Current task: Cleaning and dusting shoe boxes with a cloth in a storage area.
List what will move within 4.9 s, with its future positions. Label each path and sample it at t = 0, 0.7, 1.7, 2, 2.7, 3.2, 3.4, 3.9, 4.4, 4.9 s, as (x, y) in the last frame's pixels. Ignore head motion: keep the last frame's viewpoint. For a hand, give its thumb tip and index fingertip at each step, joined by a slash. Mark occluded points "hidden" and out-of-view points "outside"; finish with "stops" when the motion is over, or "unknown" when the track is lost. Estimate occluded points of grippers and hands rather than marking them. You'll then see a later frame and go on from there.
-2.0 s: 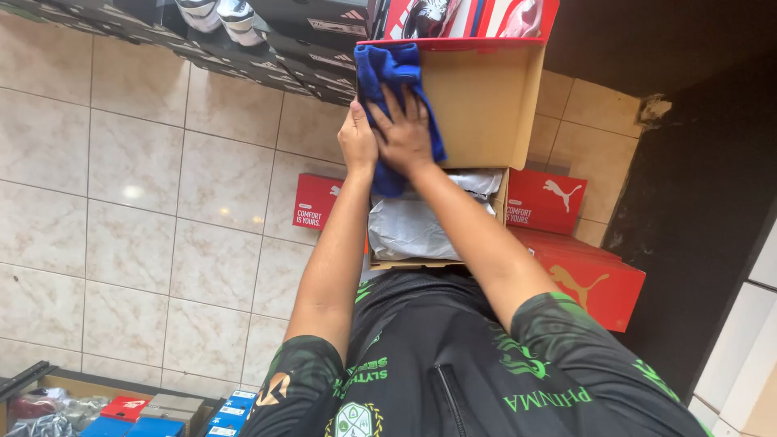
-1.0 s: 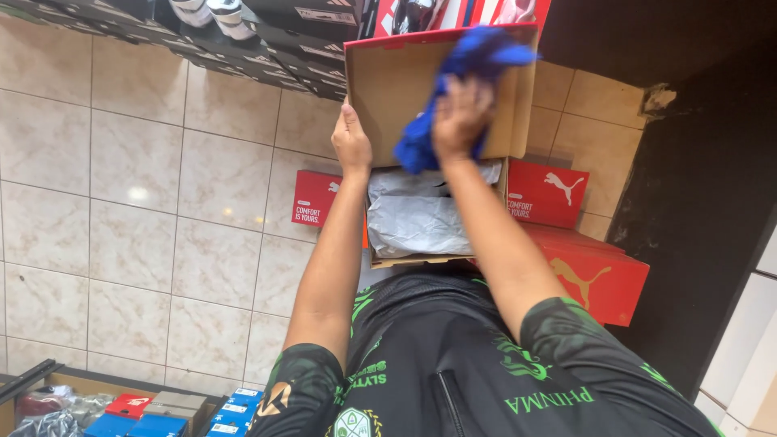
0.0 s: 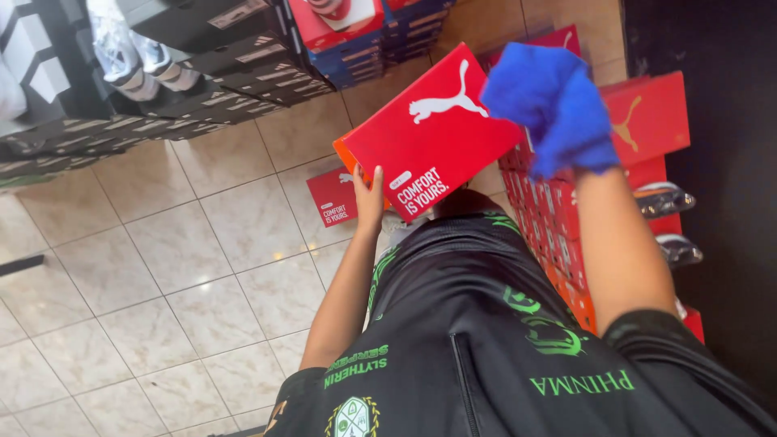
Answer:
blue cleaning cloth: (552, 107) (609, 35) (610, 40) (609, 22) (609, 19) (611, 71) (505, 108) (411, 236) (425, 217) (412, 230)
red Puma shoe box: (435, 136) (524, 54) (571, 47) (576, 48) (587, 39) (560, 48) stops
red Puma shoe box: (338, 195) (338, 195) (338, 195) (338, 195) (338, 195) (338, 195) (338, 195) (338, 195) (404, 210) (392, 235)
left hand: (384, 167)/(358, 161) (491, 59)/(472, 69) (544, 46)/(530, 52) (546, 54)/(533, 55) (554, 43)/(531, 52) (559, 36)/(541, 31) (479, 128)/(463, 115) (386, 271)/(381, 273) (385, 219)/(373, 224) (368, 250)/(371, 251)
right hand: (527, 119)/(526, 116) (626, 18)/(613, 17) (614, 28)/(612, 25) (621, 13)/(620, 9) (628, 10)/(633, 1) (592, 50)/(581, 38) (515, 113)/(495, 106) (401, 228)/(408, 229) (422, 208)/(429, 206) (408, 222)/(411, 220)

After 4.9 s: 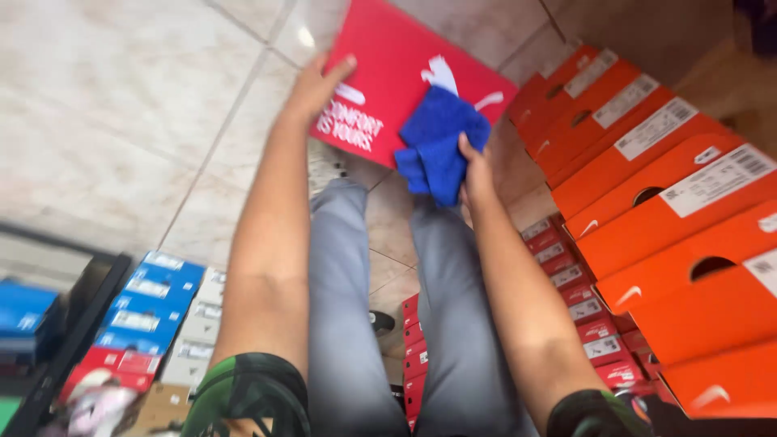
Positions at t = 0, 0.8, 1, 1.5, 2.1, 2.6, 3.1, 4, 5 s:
blue cleaning cloth: (439, 143) outside outside outside outside outside outside outside outside
red Puma shoe box: (410, 87) outside outside outside outside outside outside outside outside
left hand: (352, 60)/(351, 55) outside outside outside outside outside unknown
right hand: (459, 136)/(460, 124) outside outside outside outside outside outside unknown

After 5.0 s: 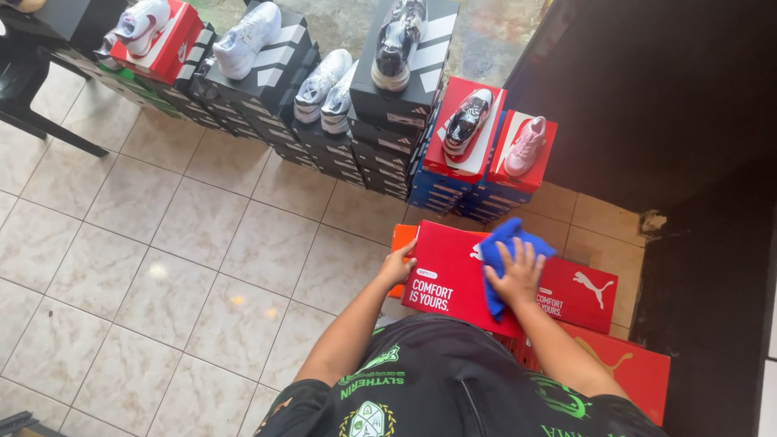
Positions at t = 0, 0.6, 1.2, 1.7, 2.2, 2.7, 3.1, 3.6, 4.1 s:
blue cleaning cloth: (511, 257) (480, 246) (456, 242) (441, 248) (500, 267) (505, 277) (439, 261) (482, 272) (507, 283)
right hand: (487, 268)/(499, 242) (460, 254)/(468, 227) (434, 262)/(439, 234) (416, 262)/(422, 235) (472, 276)/(486, 250) (478, 283)/(498, 260) (409, 271)/(427, 246) (453, 273)/(475, 255) (483, 282)/(509, 268)

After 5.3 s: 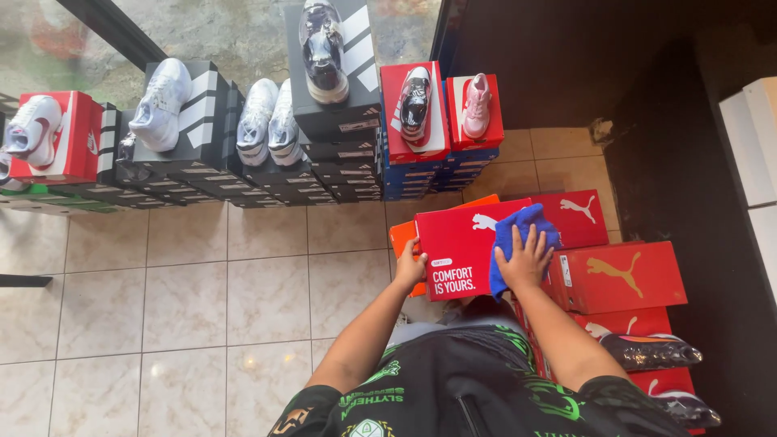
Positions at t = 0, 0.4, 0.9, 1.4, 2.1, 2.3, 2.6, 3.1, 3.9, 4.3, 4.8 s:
blue cleaning cloth: (522, 243) (465, 249) (440, 218) (458, 215) (459, 219) (489, 211) (525, 199) (490, 210) (468, 215) (543, 198) (462, 217)
red Puma shoe box: (477, 249) (484, 247) (487, 245) (489, 245) (510, 249) (508, 241) stops
left hand: (426, 254)/(420, 238) (430, 253)/(425, 237) (428, 247)/(422, 234) (431, 252)/(424, 236) (465, 244)/(445, 232) stops
right hand: (497, 251)/(515, 226) (449, 271)/(451, 241) (420, 238)/(422, 211) (441, 217)/(446, 199) (440, 221)/(430, 210) (470, 213)/(454, 205) (510, 207)/(493, 201) (470, 214)/(453, 208) (452, 217)/(440, 209) (524, 210)/(511, 203) (442, 220)/(429, 212)

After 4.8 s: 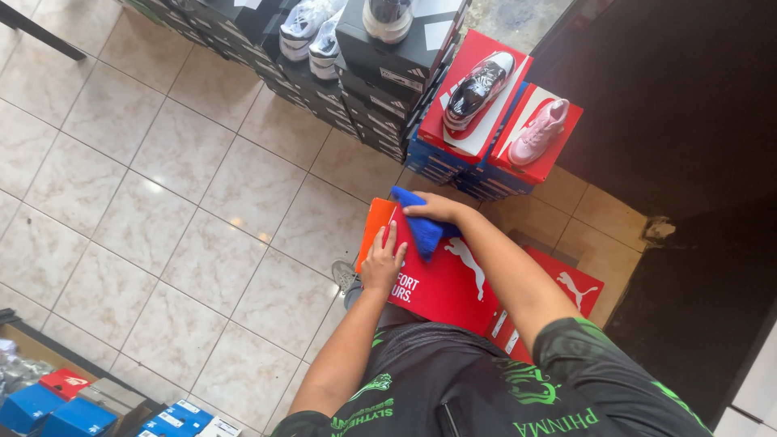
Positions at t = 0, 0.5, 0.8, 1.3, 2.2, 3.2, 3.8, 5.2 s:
blue cleaning cloth: (421, 222) (481, 242) (421, 217) (485, 246) (484, 251) (437, 209) (427, 261) (483, 302)
red Puma shoe box: (442, 272) (446, 266) (446, 269) (451, 267) (433, 258) (439, 248) (438, 245) (440, 252)
left hand: (405, 245)/(395, 222) (407, 243)/(397, 221) (408, 244)/(399, 221) (410, 243)/(400, 221) (385, 233)/(390, 211) (382, 221)/(390, 201) (384, 219)/(391, 201) (387, 227)/(396, 206)
right hand: (398, 213)/(398, 197) (454, 238)/(451, 225) (400, 211)/(400, 201) (464, 236)/(467, 222) (456, 250)/(482, 230) (409, 212)/(431, 189) (396, 266)/(419, 242) (494, 284)/(501, 278)

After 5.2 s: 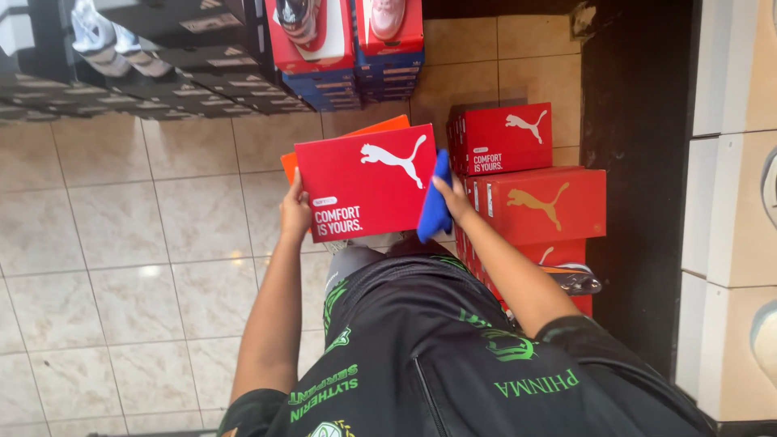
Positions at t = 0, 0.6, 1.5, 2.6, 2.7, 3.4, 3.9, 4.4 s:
blue cleaning cloth: (435, 200) (431, 216) (393, 177) (302, 234) (300, 221) (294, 247) (223, 261) (216, 152)
red Puma shoe box: (368, 183) (363, 181) (364, 175) (353, 184) (356, 184) (350, 191) (316, 193) (283, 151)
left hand: (304, 195)/(298, 170) (303, 194)/(296, 168) (299, 191)/(292, 167) (309, 237)/(289, 218) (304, 223)/(287, 206) (290, 241)/(285, 236) (220, 250)/(225, 239) (207, 154)/(186, 134)
right hand: (430, 179)/(438, 168) (420, 199)/(429, 190) (371, 210)/(374, 170) (330, 185)/(338, 141) (332, 184)/(340, 141) (330, 182)/(337, 145) (383, 181)/(383, 170) (347, 136)/(354, 96)

